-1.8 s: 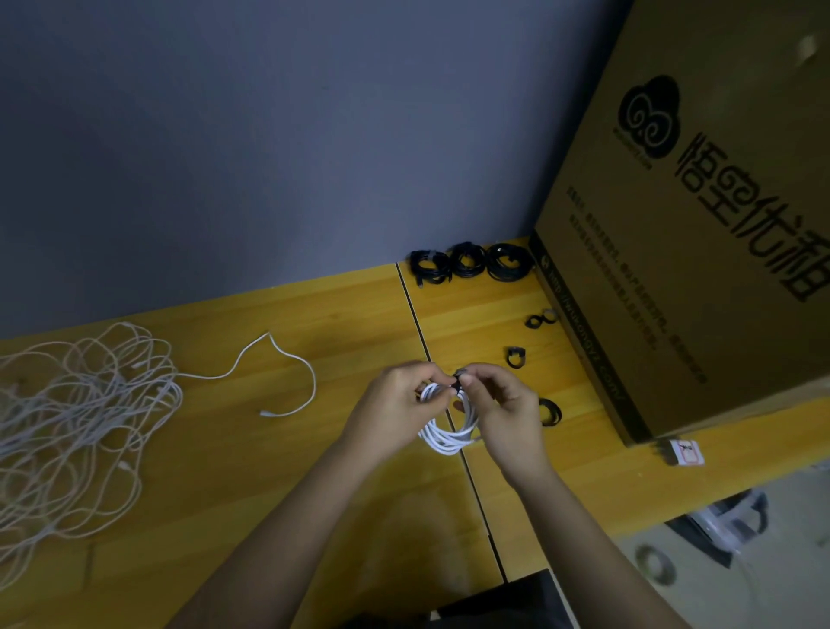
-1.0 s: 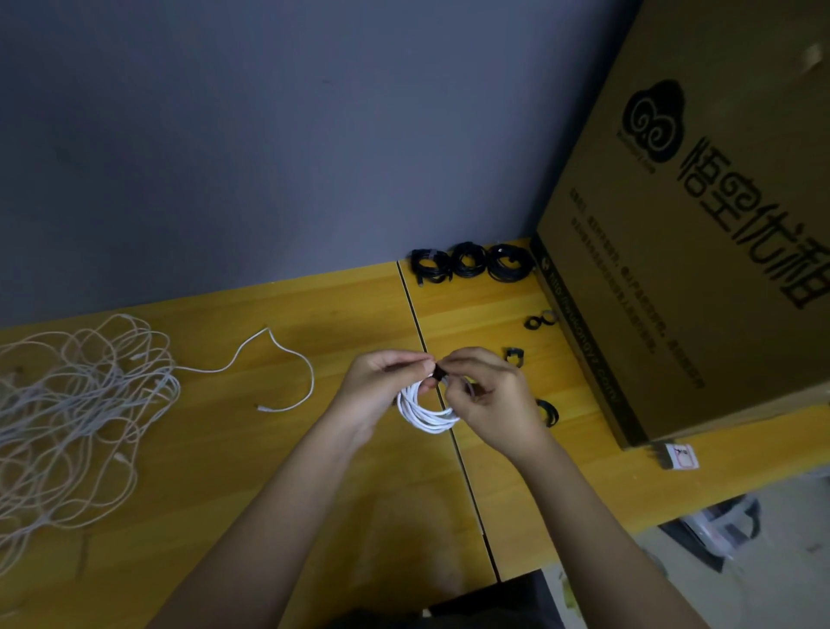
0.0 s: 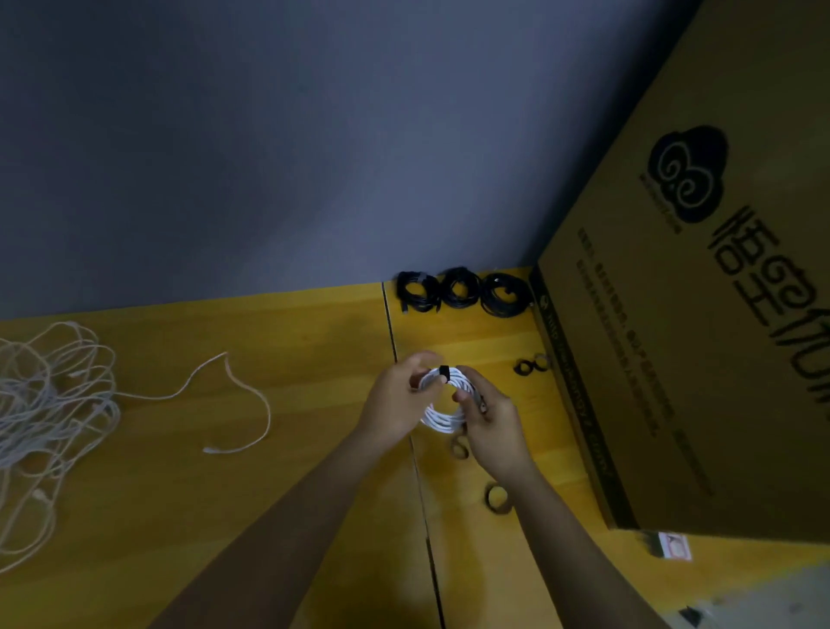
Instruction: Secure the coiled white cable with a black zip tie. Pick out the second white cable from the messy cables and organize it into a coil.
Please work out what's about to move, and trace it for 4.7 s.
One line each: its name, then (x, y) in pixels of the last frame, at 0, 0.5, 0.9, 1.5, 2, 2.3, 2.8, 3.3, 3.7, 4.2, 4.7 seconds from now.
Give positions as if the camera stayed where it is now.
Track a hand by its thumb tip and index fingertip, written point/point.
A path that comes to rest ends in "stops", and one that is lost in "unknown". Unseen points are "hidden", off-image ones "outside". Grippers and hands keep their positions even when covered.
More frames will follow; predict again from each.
coiled white cable with black tie: (446, 399) (498, 336) (508, 344) (522, 336) stops
long white cable: (232, 375) (232, 375) (232, 375) (232, 375) (232, 375) (232, 375) (232, 375) (232, 375) (223, 388) outside hidden
left hand: (443, 375)/(441, 355) (487, 318)/(482, 313) (500, 326)/(494, 322) (519, 337)/(508, 318) (450, 343)/(444, 330) (290, 359)/(275, 350) outside outside (106, 488)/(103, 445) outside unknown
right hand: (459, 390)/(453, 365) (525, 346)/(523, 336) (532, 381)/(534, 370) (541, 374)/(541, 359) (495, 367)/(493, 351) (379, 359)/(377, 341) (36, 372)/(40, 353) (216, 463)/(215, 429) (195, 467)/(191, 450) outside/(4, 408) outside

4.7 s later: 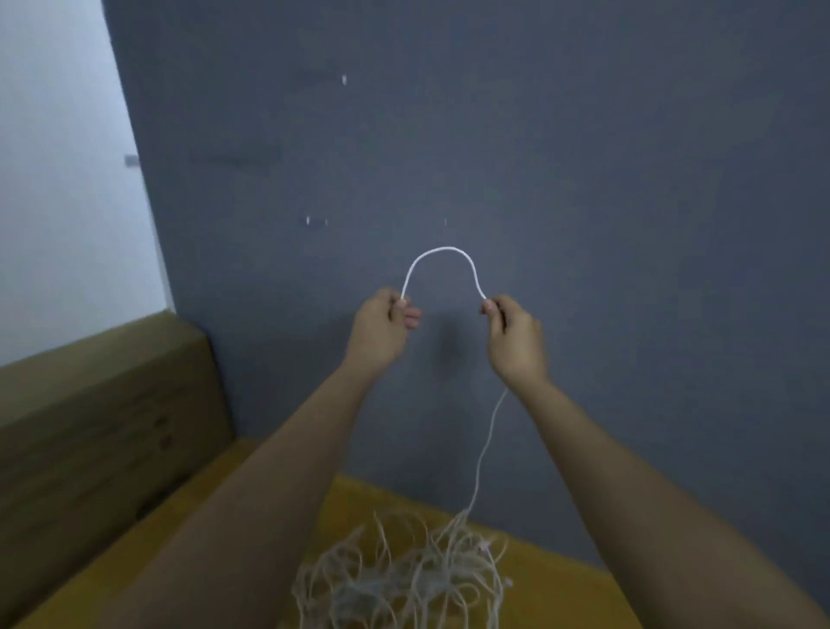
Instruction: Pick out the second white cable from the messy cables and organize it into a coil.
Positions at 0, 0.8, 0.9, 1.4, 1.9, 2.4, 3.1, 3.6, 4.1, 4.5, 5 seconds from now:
long white cable: (444, 249) (429, 74) (409, 149) (329, 419) (330, 483) (281, 502) (300, 570) (416, 354) (438, 43) (386, 216) (316, 333)
tangled pile of white cables: (409, 577) (409, 577) (409, 577) (409, 577) (409, 577) (409, 577) (409, 577) (350, 570) (286, 422) (232, 539) (232, 539)
left hand: (394, 313)/(408, 319) (357, 71)/(358, 87) (347, 108)/(347, 126) (330, 373)/(332, 381) (308, 484)/(310, 523) (274, 461)/(272, 482) (292, 566)/(269, 561) (356, 337)/(333, 364) (329, 52)/(320, 104) (287, 181)/(264, 212) (304, 317)/(295, 325)
right hand: (494, 313)/(486, 325) (451, 127)/(452, 149) (413, 206)/(422, 222) (317, 451)/(319, 446) (340, 471)/(348, 465) (300, 566)/(309, 563) (377, 611)/(384, 615) (447, 374)/(442, 394) (433, 1)/(388, 13) (409, 166)/(412, 186) (272, 417)/(293, 418)

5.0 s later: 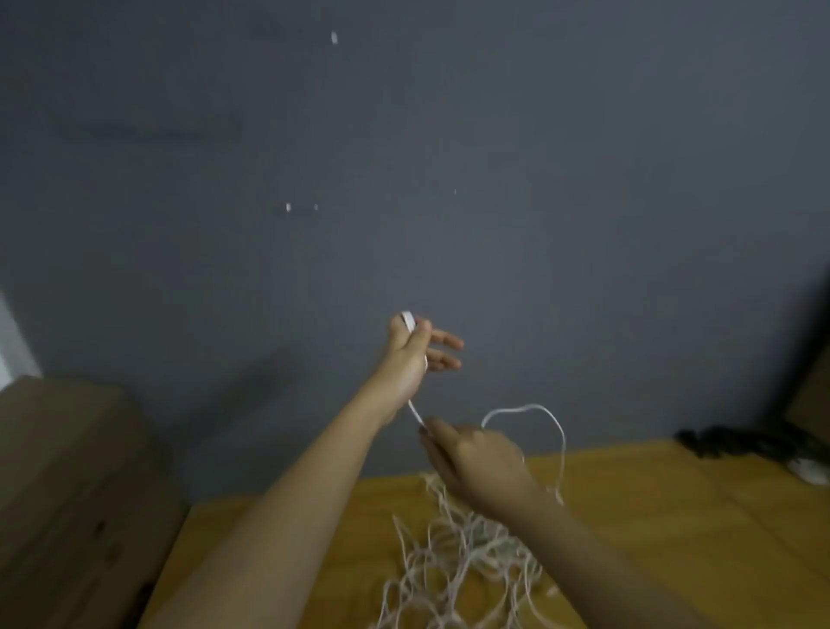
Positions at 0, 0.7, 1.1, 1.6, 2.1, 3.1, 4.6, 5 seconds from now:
long white cable: (412, 335) (432, 532) (459, 445) (434, 302) (418, 339) outside (401, 412) (422, 530)
tangled pile of white cables: (464, 564) (464, 564) (464, 564) (464, 564) (464, 564) (517, 319) outside outside
left hand: (422, 316)/(428, 325) (451, 539)/(420, 541) (442, 458)/(432, 486) (429, 293)/(435, 317) (437, 353)/(422, 359) (458, 1)/(454, 19) (415, 400)/(418, 412) (454, 539)/(414, 550)
right hand: (421, 434)/(426, 429) (519, 558)/(511, 557) (521, 446)/(501, 463) (464, 351)/(466, 377) (444, 422)/(445, 426) (562, 4)/(543, 14) (412, 506)/(415, 501) (482, 557)/(473, 543)

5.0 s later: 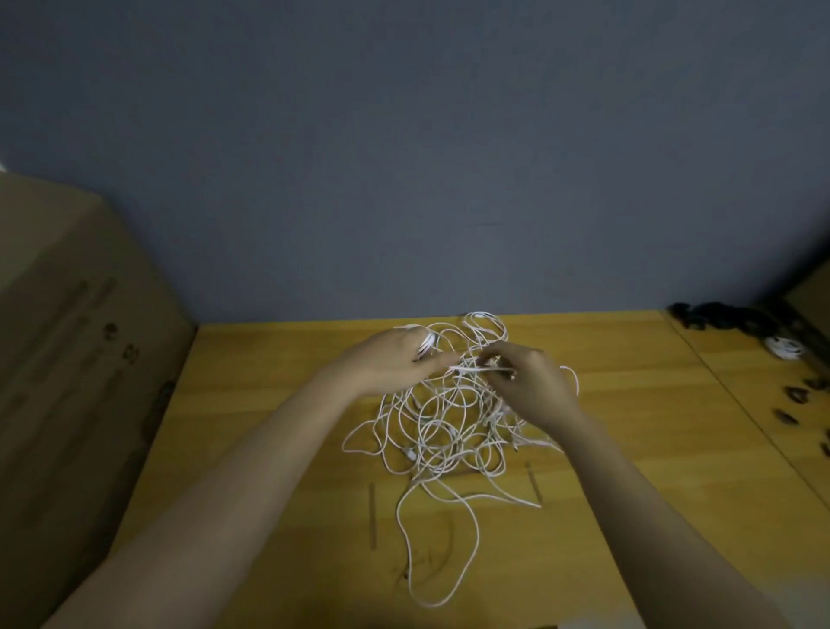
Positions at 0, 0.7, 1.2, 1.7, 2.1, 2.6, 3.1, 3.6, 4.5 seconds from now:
long white cable: (425, 344) (451, 307) (430, 284) (438, 326) (432, 363) (424, 287) (436, 345) (462, 282) (505, 166)
tangled pile of white cables: (447, 421) (447, 421) (447, 421) (447, 421) (447, 421) (447, 421) (447, 421) (447, 421) (503, 343)
left hand: (457, 350)/(416, 359) (438, 263)/(420, 311) (450, 281)/(444, 297) (456, 339)/(441, 356) (444, 388)/(429, 398) (438, 280)/(441, 301) (469, 361)/(431, 368) (480, 287)/(476, 310) (552, 187)/(520, 201)
right hand: (479, 371)/(472, 360) (531, 308)/(524, 316) (440, 387)/(440, 400) (567, 286)/(551, 302) (514, 276)/(502, 285) (441, 362)/(445, 373) (464, 376)/(465, 374) (485, 348)/(487, 341) (557, 169)/(543, 168)

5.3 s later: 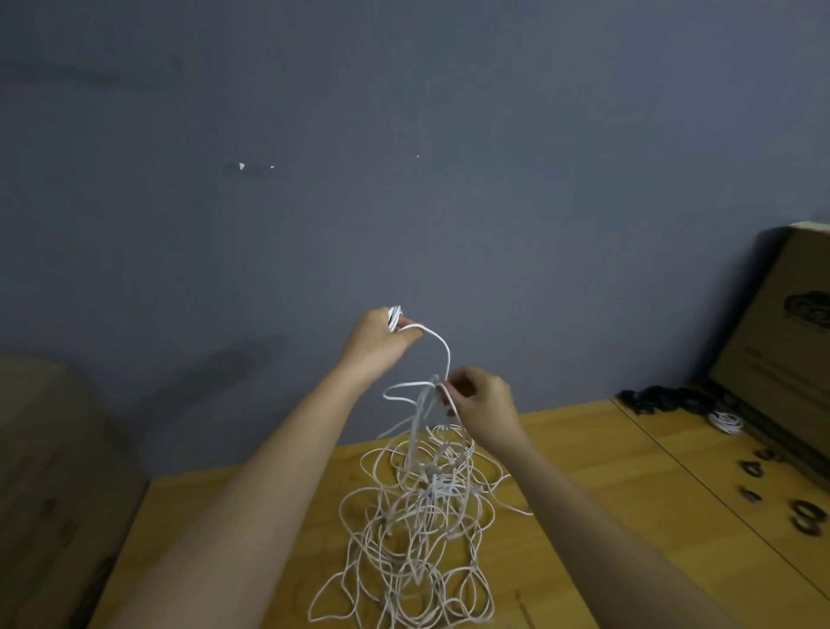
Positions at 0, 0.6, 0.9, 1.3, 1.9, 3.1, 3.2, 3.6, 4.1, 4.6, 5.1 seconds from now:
long white cable: (397, 319) (405, 366) (360, 349) (372, 364) (373, 369) (420, 445) (411, 431) (385, 370) (344, 343) (414, 346) (422, 340)
tangled pile of white cables: (425, 519) (422, 509) (418, 505) (423, 517) (426, 524) (422, 543) (421, 544) (423, 525) (426, 531) stops
left hand: (421, 326)/(413, 333) (425, 381)/(419, 387) (369, 362)/(369, 366) (404, 383)/(381, 379) (390, 369)/(370, 378) (438, 459)/(418, 472) (428, 434)/(420, 458) (392, 364)/(400, 384) (354, 335)/(366, 352) (427, 338)/(428, 366) (429, 328)/(425, 352)
right hand: (438, 382)/(438, 395) (447, 371)/(444, 377) (472, 365)/(469, 379) (473, 358)/(472, 376) (485, 404)/(486, 426) (443, 501)/(451, 482) (453, 486)/(455, 468) (477, 417)/(480, 409) (524, 468)/(526, 465) (440, 395)/(428, 397) (429, 394)/(421, 416)

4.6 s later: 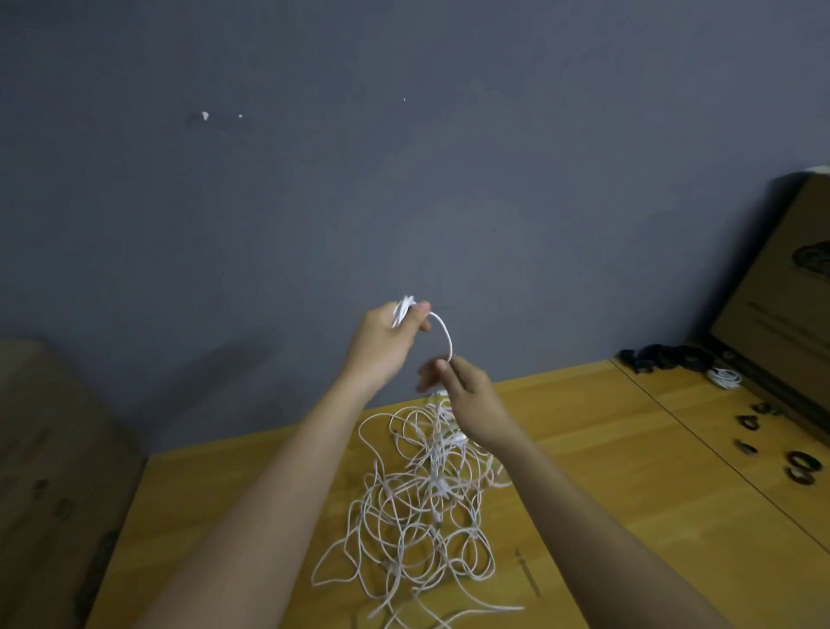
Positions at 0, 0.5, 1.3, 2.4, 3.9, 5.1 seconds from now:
long white cable: (406, 310) (414, 304) (433, 392) (391, 289) (422, 388) (398, 310)
left hand: (420, 301)/(422, 332) (420, 289)/(417, 317) (446, 402)/(432, 420) (402, 284)/(413, 306) (439, 395)/(433, 413) (410, 309)/(421, 328)
right hand: (435, 362)/(423, 364) (424, 361)/(417, 384) (440, 404)/(443, 416) (425, 391)/(412, 401) (438, 416)/(444, 425) (423, 381)/(419, 370)

